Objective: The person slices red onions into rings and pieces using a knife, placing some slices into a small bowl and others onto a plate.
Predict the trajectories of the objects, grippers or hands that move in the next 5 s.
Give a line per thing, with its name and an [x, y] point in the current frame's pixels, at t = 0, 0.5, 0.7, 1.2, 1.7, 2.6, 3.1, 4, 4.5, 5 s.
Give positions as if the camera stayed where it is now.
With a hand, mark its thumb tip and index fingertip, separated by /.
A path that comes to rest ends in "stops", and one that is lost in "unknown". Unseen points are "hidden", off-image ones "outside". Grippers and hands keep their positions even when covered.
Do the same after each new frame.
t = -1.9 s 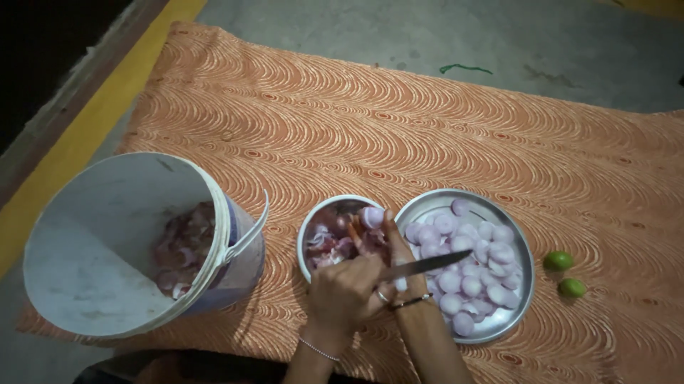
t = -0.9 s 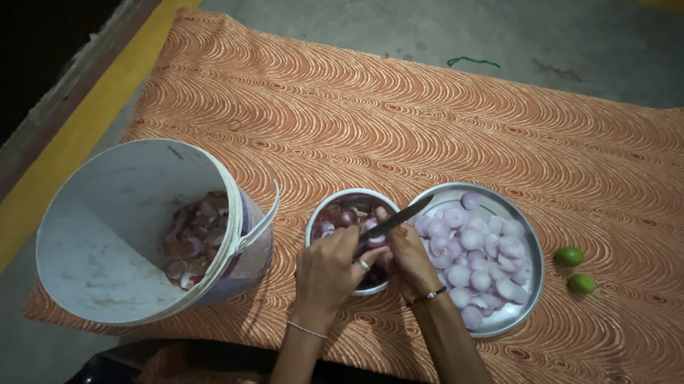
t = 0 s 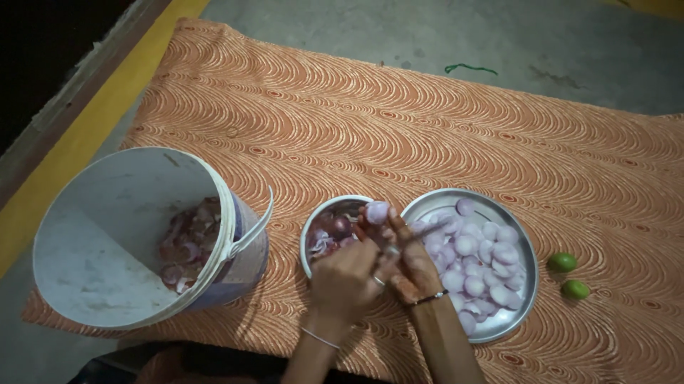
kitchen knife with dark handle: [402, 243] [367, 224] [367, 224] [375, 228] [375, 226] [368, 225] [365, 224] [378, 236] [314, 206] [343, 211]
small peeled red onion: [376, 212] [376, 227] [367, 235] [364, 226] [383, 214] [370, 238] [367, 238] [369, 222] [367, 215] [356, 220]
left hand: [393, 260]/[368, 258] [385, 256]/[351, 248] [380, 256]/[349, 240] [369, 247]/[346, 248] [373, 241]/[352, 249] [374, 258]/[346, 244] [375, 255]/[344, 243] [372, 258]/[344, 257] [338, 222]/[331, 217] [349, 238]/[332, 220]
right hand: [393, 210]/[370, 211] [389, 209]/[368, 213] [375, 221]/[361, 223] [381, 219]/[369, 224] [405, 207]/[376, 212] [378, 218]/[361, 221] [378, 219]/[360, 222] [387, 213]/[365, 221] [384, 213]/[368, 202] [367, 227]/[360, 206]

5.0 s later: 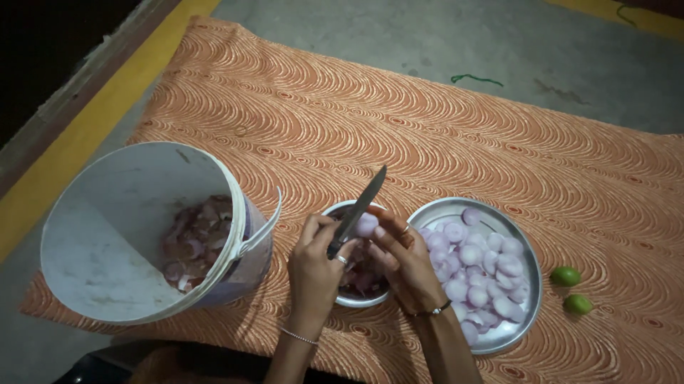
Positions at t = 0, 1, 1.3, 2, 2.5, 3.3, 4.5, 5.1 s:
kitchen knife with dark handle: [354, 215] [348, 213] [339, 215] [343, 214] [332, 232] [365, 224] [477, 264] [486, 271]
small peeled red onion: [366, 225] [376, 225] [395, 214] [374, 237] [357, 233] [384, 240] [478, 279] [482, 279]
left hand: [359, 242]/[343, 223] [364, 245]/[363, 246] [339, 238]/[327, 224] [366, 236]/[362, 229] [347, 237]/[353, 227] [394, 241]/[380, 226] [495, 298]/[469, 290] [484, 289]/[469, 308]
right hand: [377, 232]/[370, 211] [393, 227]/[367, 223] [409, 221]/[395, 209] [368, 250]/[371, 222] [379, 244]/[373, 233] [394, 252]/[390, 228] [491, 285]/[478, 263] [482, 277]/[475, 258]

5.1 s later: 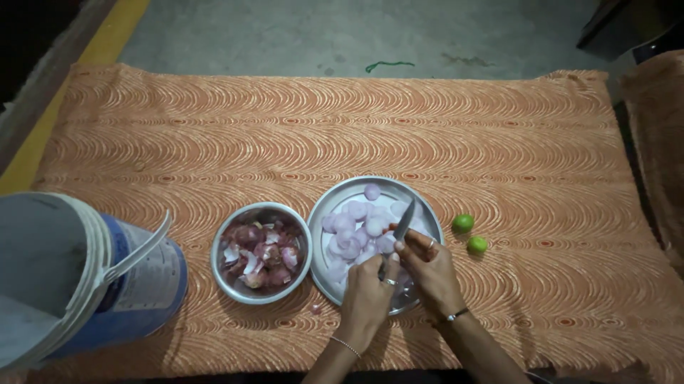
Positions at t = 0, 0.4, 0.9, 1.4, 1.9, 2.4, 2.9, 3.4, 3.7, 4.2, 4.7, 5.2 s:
kitchen knife with dark handle: [397, 240] [388, 227] [386, 232] [394, 240] [376, 229] [377, 231] [388, 238] [373, 231] [376, 229] [384, 237] [390, 238] [369, 227]
small peeled red onion: [400, 247] [400, 241] [390, 257] [395, 253] [386, 249] [382, 257] [388, 250] [380, 253] [380, 256] [386, 249] [389, 246] [377, 246]
left hand: [396, 256]/[390, 277] [403, 256]/[382, 252] [406, 268]/[373, 257] [389, 258]/[380, 273] [396, 255]/[370, 254] [399, 271]/[367, 257] [385, 256]/[381, 264] [397, 265]/[366, 256] [398, 267]/[365, 255] [381, 256]/[374, 266] [384, 254]/[389, 271] [388, 254]/[358, 262]
right hand: [397, 246]/[393, 230] [408, 244]/[396, 226] [401, 256]/[390, 244] [394, 248]/[389, 237] [397, 251]/[382, 237] [395, 255]/[381, 246] [393, 249]/[386, 244] [392, 251]/[379, 240] [395, 252]/[382, 245] [393, 248]/[387, 242] [391, 242]/[383, 235] [392, 247]/[377, 237]

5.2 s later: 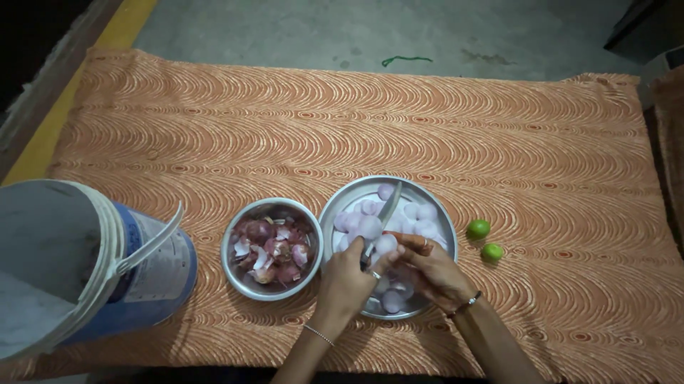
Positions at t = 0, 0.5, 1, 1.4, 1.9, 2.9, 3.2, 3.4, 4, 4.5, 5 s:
kitchen knife with dark handle: [379, 226] [380, 228] [382, 232] [385, 235] [374, 250] [317, 233] [305, 221] [299, 238] [236, 232] [236, 230] [240, 225]
small peeled red onion: [386, 245] [380, 255] [381, 253] [385, 247] [386, 243] [354, 269] [236, 249] [162, 254] hidden hidden hidden
left hand: [398, 255]/[366, 261] [400, 266]/[369, 258] [399, 258]/[378, 265] [387, 246]/[389, 271] [365, 236]/[379, 271] [315, 250]/[307, 226] [311, 262]/[301, 238] [300, 265]/[293, 245] [239, 250]/[234, 233] [236, 247]/[232, 231] [242, 240]/[241, 232]
right hand: [401, 247]/[387, 236] [401, 255]/[389, 248] [399, 253]/[388, 245] [396, 248]/[390, 239] [402, 244]/[395, 236] [360, 268]/[359, 257] [245, 262]/[239, 247] [174, 248]/[155, 235] [304, 262]/[294, 255] [275, 289]/[262, 282] [264, 277]/[257, 246]

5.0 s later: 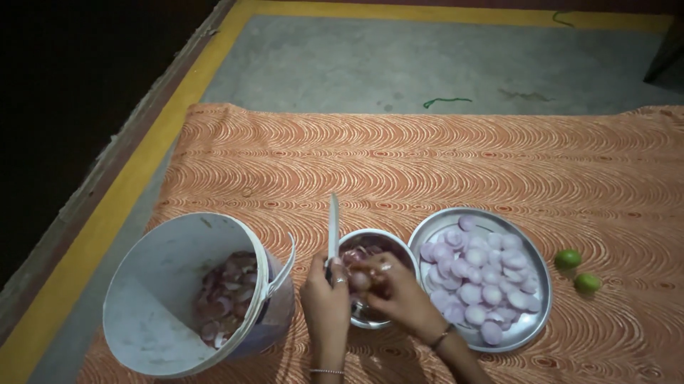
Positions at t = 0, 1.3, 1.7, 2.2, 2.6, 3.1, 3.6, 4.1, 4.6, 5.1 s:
kitchen knife with dark handle: [332, 247] [355, 256] [351, 257] [355, 252] [366, 249] [378, 250] [381, 253] [390, 243] [421, 266] [352, 264]
small red onion with skin: [361, 281] [387, 256] [392, 254] [381, 256] [386, 256] [391, 258] [393, 257] [385, 250] [383, 238] [387, 237]
left hand: [336, 262]/[332, 254] [369, 274]/[362, 268] [363, 284]/[346, 273] [373, 268]/[360, 273] [389, 271]/[368, 274] [396, 269]/[373, 267] [395, 264]/[381, 272] [389, 260]/[388, 272] [416, 279]/[396, 284] [375, 288]/[345, 283]
right hand: [360, 296]/[351, 267] [400, 254]/[385, 243] [410, 250]/[389, 252] [396, 258]/[377, 244] [396, 258]/[380, 244] [402, 256]/[383, 245] [401, 255]/[391, 249] [393, 249]/[376, 241] [397, 239]/[382, 228] [403, 235]/[385, 221]

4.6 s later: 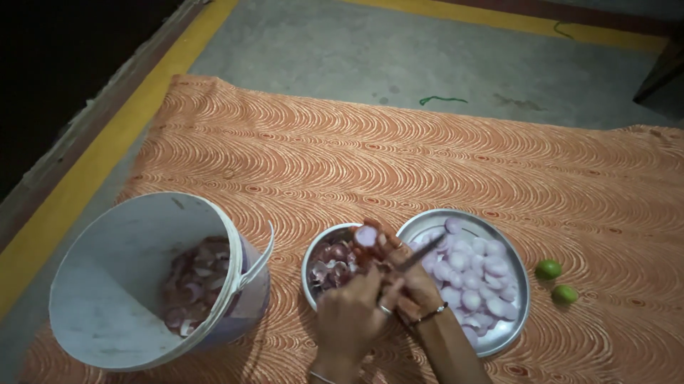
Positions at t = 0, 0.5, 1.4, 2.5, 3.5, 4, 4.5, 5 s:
kitchen knife with dark handle: [402, 268] [331, 260] [363, 244] [334, 246] [368, 249] [402, 264] [374, 244] [376, 246]
small red onion with skin: [366, 236] [370, 235] [363, 259] [379, 235] [368, 265] [389, 239] [379, 260] [378, 262]
left hand: [396, 280]/[375, 284] [353, 286]/[323, 279] [368, 270]/[348, 260] [340, 279]/[321, 261] [381, 274]/[351, 267] [389, 275]/[368, 280] [393, 277]/[355, 263] [393, 279]/[359, 271]
right hand: [379, 238]/[365, 225] [387, 234]/[369, 219] [373, 248]/[371, 246] [397, 231]/[376, 226] [374, 251]/[364, 253] [403, 232]/[382, 241] [384, 241]/[374, 247] [381, 239]/[365, 243]

